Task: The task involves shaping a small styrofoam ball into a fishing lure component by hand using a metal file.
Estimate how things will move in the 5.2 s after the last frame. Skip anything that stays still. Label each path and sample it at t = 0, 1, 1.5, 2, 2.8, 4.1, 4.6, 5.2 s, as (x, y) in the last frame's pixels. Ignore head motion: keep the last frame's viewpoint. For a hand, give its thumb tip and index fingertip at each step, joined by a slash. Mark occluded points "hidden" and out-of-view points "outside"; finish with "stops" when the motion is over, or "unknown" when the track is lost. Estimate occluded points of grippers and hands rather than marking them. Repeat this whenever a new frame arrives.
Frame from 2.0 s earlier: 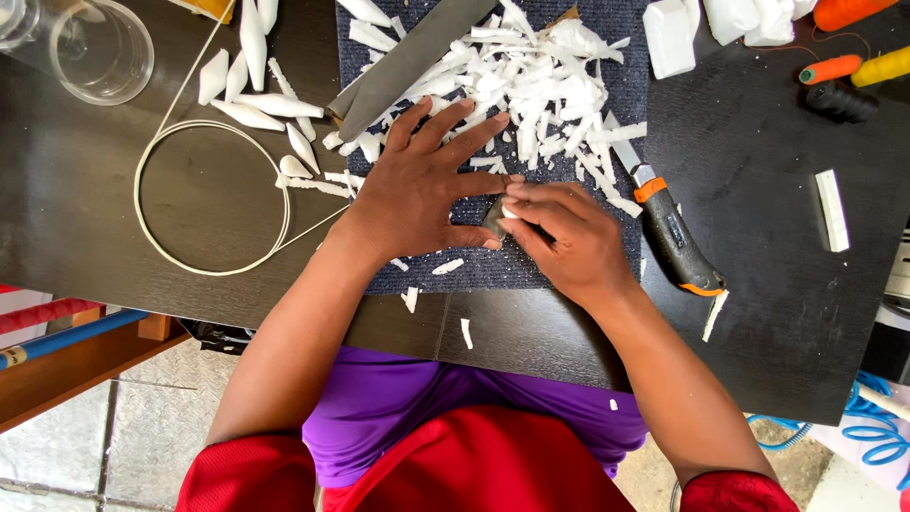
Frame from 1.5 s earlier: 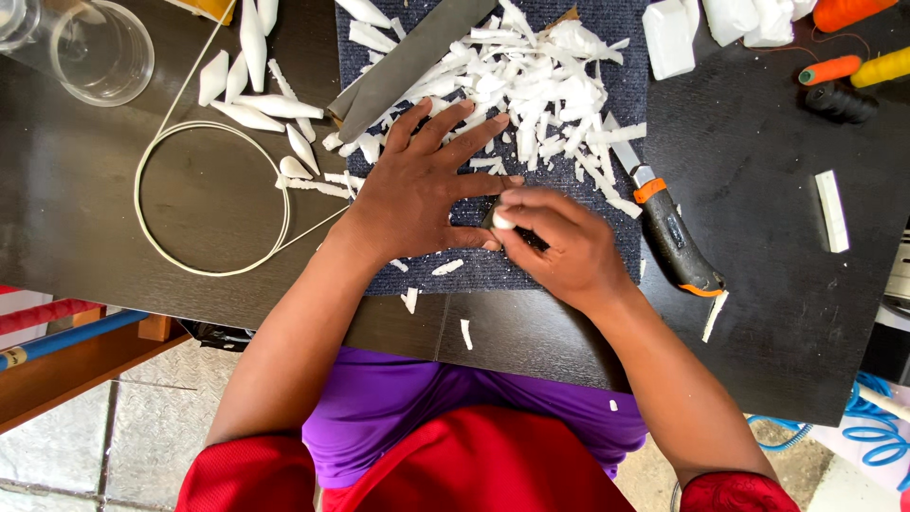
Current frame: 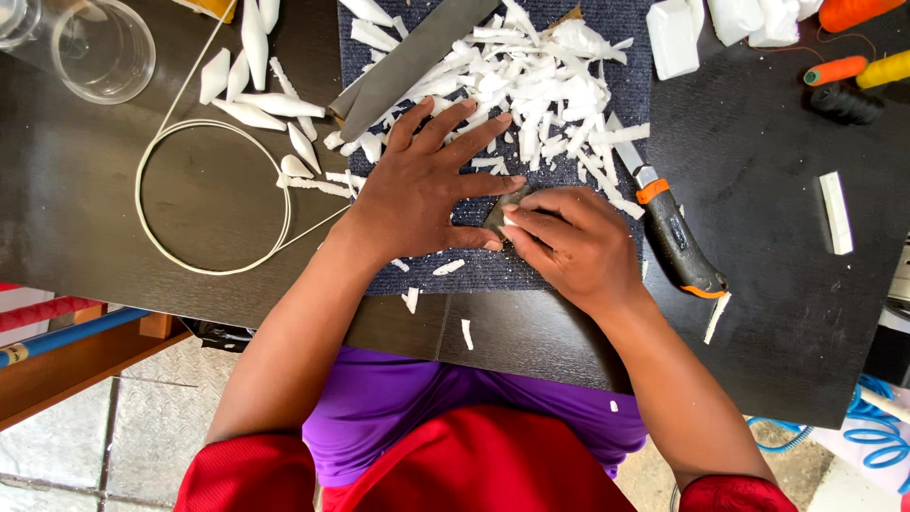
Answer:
small white styrofoam ball: (510, 216) (507, 216) (519, 207) (543, 188) (562, 178) (555, 176) (557, 174) (567, 184)
left hand: (504, 246)/(518, 182) (501, 246)/(518, 182) (505, 247)/(516, 183) (505, 221)/(524, 180) (561, 184)/(574, 155) (552, 190)/(566, 149) (552, 192)/(554, 141) (554, 191)/(562, 171)
right hand: (509, 222)/(509, 212) (504, 220)/(509, 215) (516, 211)/(522, 192) (546, 210)/(549, 172) (573, 187)/(577, 161) (569, 190)/(575, 171) (566, 197)/(577, 174) (560, 202)/(581, 171)

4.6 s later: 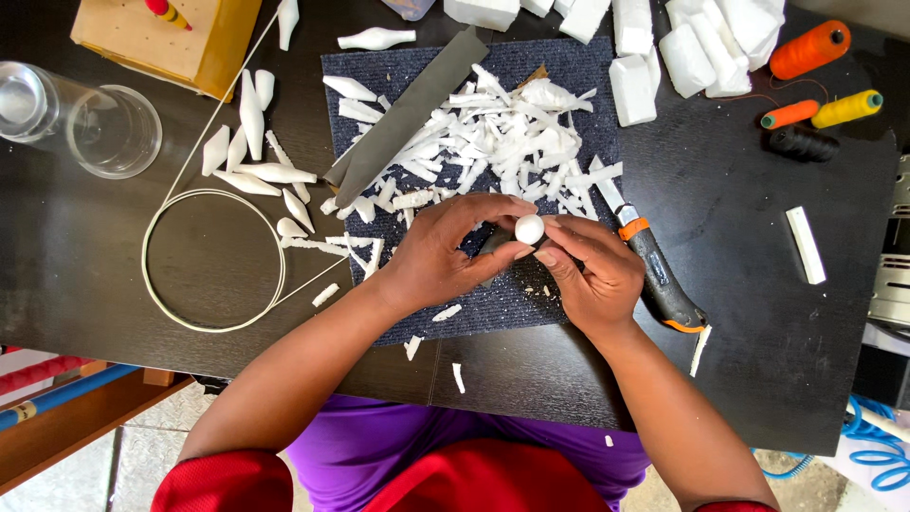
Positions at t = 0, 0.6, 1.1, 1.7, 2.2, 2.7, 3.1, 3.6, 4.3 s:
small white styrofoam ball: (529, 229) (540, 237) (548, 234) (540, 232) (513, 256) (492, 260) (490, 264) (498, 255) (499, 252)
left hand: (524, 247)/(522, 204) (526, 246)/(531, 230) (502, 249)/(504, 234) (485, 272)/(493, 241) (483, 273)/(492, 240) (480, 282)/(496, 237) stops
right hand: (541, 247)/(549, 226) (537, 251)/(554, 222) (535, 249)/(564, 220) (531, 250)/(552, 219) (514, 271)/(522, 244) (488, 274)/(488, 256) (494, 276)/(500, 260) (494, 276)/(497, 265) (495, 271)/(500, 257)

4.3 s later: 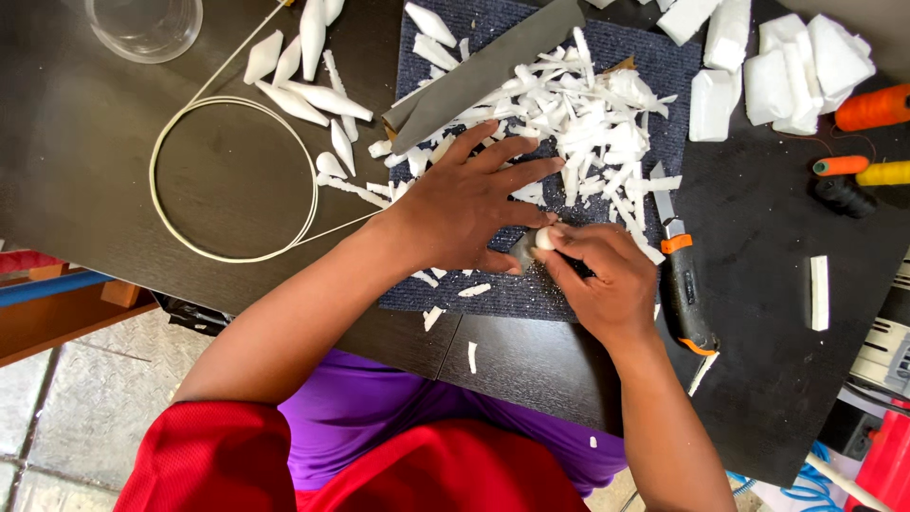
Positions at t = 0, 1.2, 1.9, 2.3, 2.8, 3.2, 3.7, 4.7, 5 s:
small white styrofoam ball: (545, 239) (528, 249) (539, 248) (530, 251) (535, 244) (535, 250) (531, 249) (547, 236) (538, 243)
right hand: (536, 257)/(546, 244) (530, 263)/(545, 261) (531, 265)/(542, 260) (533, 264)/(543, 262) (528, 259)/(538, 257) (533, 261)/(543, 260) (530, 261)/(532, 242) stops

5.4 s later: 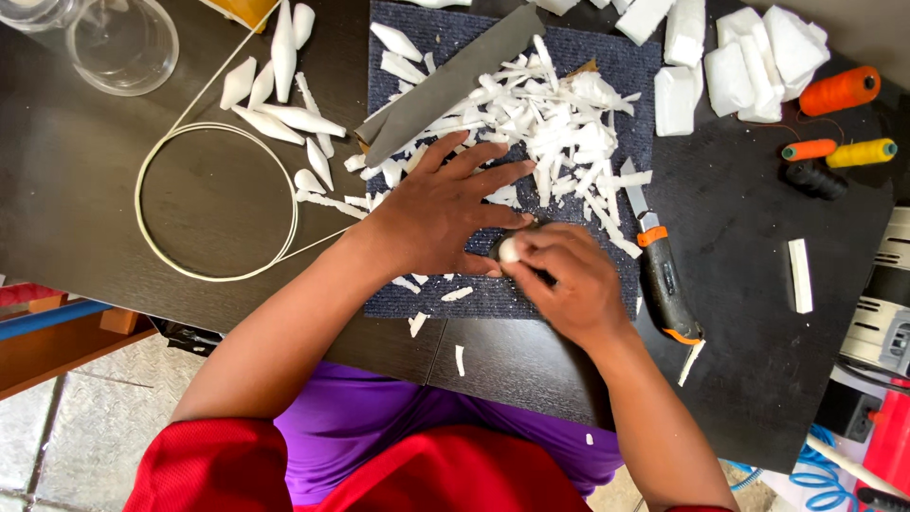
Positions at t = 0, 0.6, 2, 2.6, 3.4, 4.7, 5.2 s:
small white styrofoam ball: (509, 250) (510, 251) (600, 245) (609, 250) (567, 232) (523, 251) (512, 256)
left hand: (495, 275)/(518, 225) (494, 276)/(517, 226) (498, 273)/(523, 225) (510, 270)/(527, 225) (513, 256)/(526, 224) (496, 271)/(528, 223) (497, 269)/(528, 224)
right hand: (509, 259)/(522, 254) (510, 265)/(524, 264) (588, 268)/(613, 230) (587, 273)/(630, 240) (558, 246)/(579, 205) (518, 255)/(530, 250) (513, 262)/(521, 249)

